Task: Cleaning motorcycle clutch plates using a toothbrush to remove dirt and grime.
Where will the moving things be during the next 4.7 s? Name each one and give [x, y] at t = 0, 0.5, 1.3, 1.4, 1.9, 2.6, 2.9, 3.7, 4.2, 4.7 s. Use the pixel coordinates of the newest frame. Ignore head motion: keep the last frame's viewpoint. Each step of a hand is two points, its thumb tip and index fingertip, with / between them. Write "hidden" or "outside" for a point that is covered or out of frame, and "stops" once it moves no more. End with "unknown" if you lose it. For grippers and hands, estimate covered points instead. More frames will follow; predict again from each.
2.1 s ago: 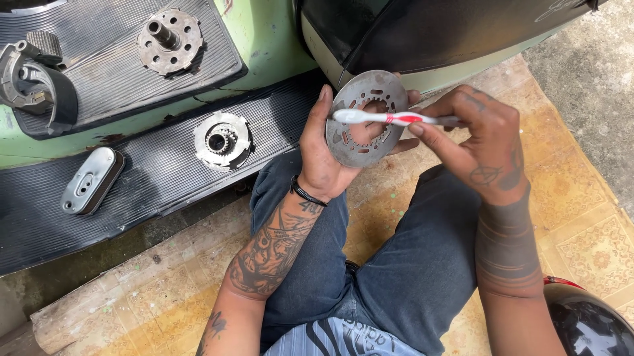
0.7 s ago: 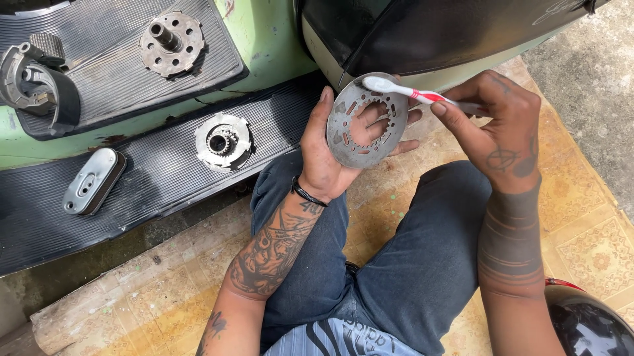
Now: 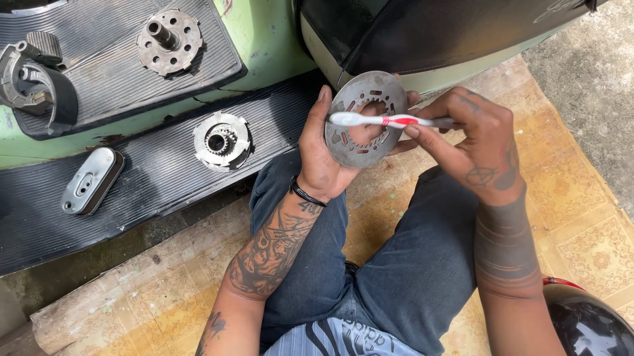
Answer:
white and red toothbrush: [400, 121] [408, 112] [404, 116] [417, 102] [416, 104] [406, 112] [393, 127] [404, 116] [400, 121] [412, 109]
right hand: [408, 129]/[420, 119] [414, 119]/[427, 112] [412, 123]/[423, 115] [421, 112]/[435, 106] [419, 113]/[435, 107] [412, 120]/[425, 114] [404, 135]/[414, 125] [413, 126]/[422, 117] [409, 127]/[421, 119] [417, 118]/[430, 110]

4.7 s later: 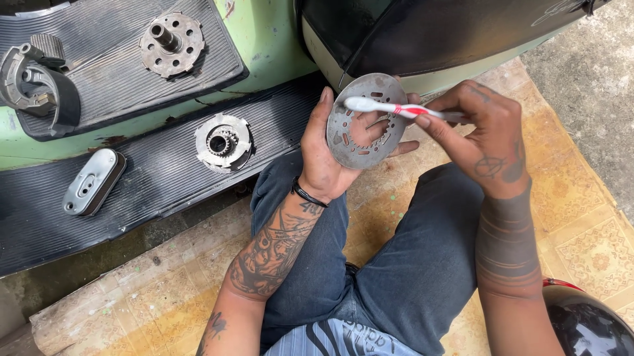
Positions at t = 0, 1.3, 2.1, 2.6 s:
white and red toothbrush: [412, 111] [421, 102] [421, 102] [432, 102]
right hand: [417, 120]/[429, 112] [425, 111]/[439, 106] [425, 111]/[439, 106] [437, 111]/[450, 107]

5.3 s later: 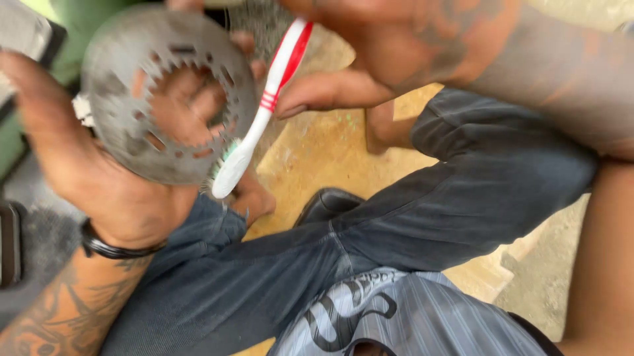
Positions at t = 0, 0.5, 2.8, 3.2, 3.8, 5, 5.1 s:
round slotted metal clutch plate: [170, 96] [262, 194] [252, 150] [260, 154] [255, 158] [214, 148] [224, 157]
white and red toothbrush: [280, 74] [276, 139] [300, 132] [305, 139] [299, 141] [266, 135] [257, 133]
left hand: [25, 78]/[189, 14] [200, 165]/[278, 139] [244, 158]/[252, 128] [252, 162]/[260, 132] [245, 165]/[261, 138] [133, 150]/[218, 112] [144, 147]/[229, 117]
right hand: [287, 113]/[290, 19] [272, 168]/[288, 113] unknown

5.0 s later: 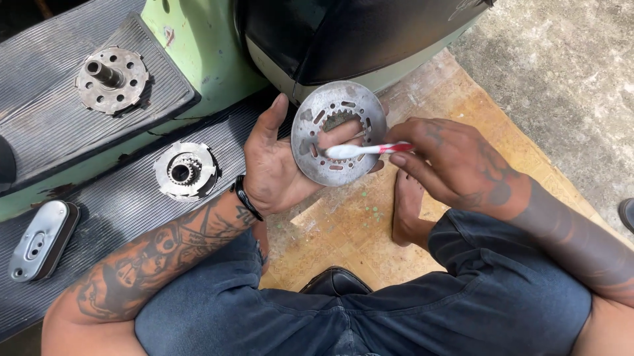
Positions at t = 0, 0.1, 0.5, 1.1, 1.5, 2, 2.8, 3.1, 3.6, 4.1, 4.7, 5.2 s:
round slotted metal clutch plate: [339, 133] [342, 146] [344, 159] [341, 161] [343, 163] stops
white and red toothbrush: [396, 147] [386, 140] [393, 123] [378, 133] [389, 117] [377, 146] [390, 123] [390, 124] [376, 149] [391, 129] [393, 123] [378, 145]
left hand: [278, 102]/[353, 102] [285, 103]/[362, 111] [314, 115]/[370, 112] [313, 117]/[366, 118] [315, 121]/[368, 123] [317, 123]/[366, 127] [319, 124]/[369, 129] stops
right hand: [397, 157]/[392, 141] [389, 148]/[385, 131] [382, 141]/[385, 123] [370, 147]/[371, 130] [376, 134]/[379, 120] [371, 157]/[371, 138] [378, 140]/[379, 127] [378, 144]/[377, 127] [370, 161]/[370, 144] [377, 149]/[377, 132] [380, 143]/[382, 127] [373, 158]/[371, 140]

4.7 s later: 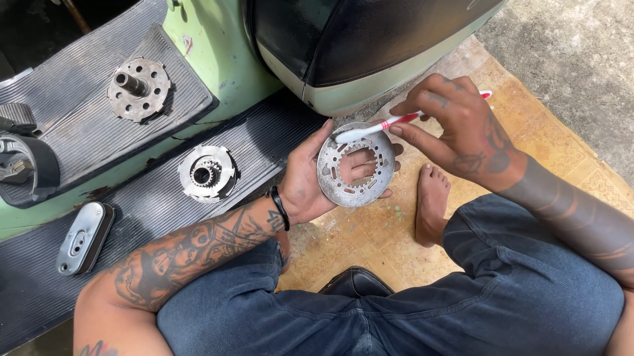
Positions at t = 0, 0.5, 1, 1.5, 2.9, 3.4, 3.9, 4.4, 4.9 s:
white and red toothbrush: [402, 120] [387, 143] [396, 131] [391, 130] [385, 146] [398, 126] [389, 142] [387, 147] [398, 126]
right hand: [389, 140]/[391, 124] [382, 156]/[380, 137] [385, 150]/[386, 132] [385, 144]/[385, 130] [382, 159]/[382, 142] [388, 147]/[389, 134] [386, 150]/[383, 136] [383, 158]/[382, 143] [387, 147]/[385, 133]

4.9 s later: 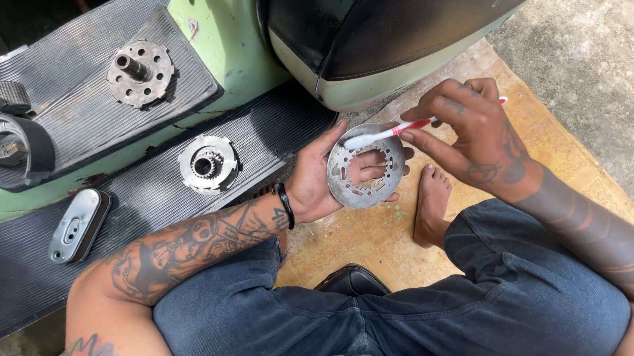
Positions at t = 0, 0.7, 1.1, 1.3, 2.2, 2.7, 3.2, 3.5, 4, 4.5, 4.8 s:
round slotted metal clutch plate: [366, 166] [364, 162] [358, 158] [356, 156] [357, 157] stops
white and red toothbrush: [414, 125] [405, 141] [406, 140] [408, 141] [403, 144] [412, 132] [415, 129] [418, 128] [408, 145] stops
left hand: [340, 122]/[390, 131] [338, 118]/[389, 125] [332, 113]/[387, 115] [329, 112]/[385, 113] [331, 112]/[387, 115] stops
right hand: [401, 146]/[400, 131] [398, 154]/[399, 138] [398, 154]/[401, 139] [400, 152]/[402, 134] [396, 155]/[399, 139] [401, 149]/[404, 134] [403, 146]/[407, 131] [405, 145]/[409, 131] [398, 157]/[402, 139] [398, 160]/[398, 143] [399, 162]/[398, 143]

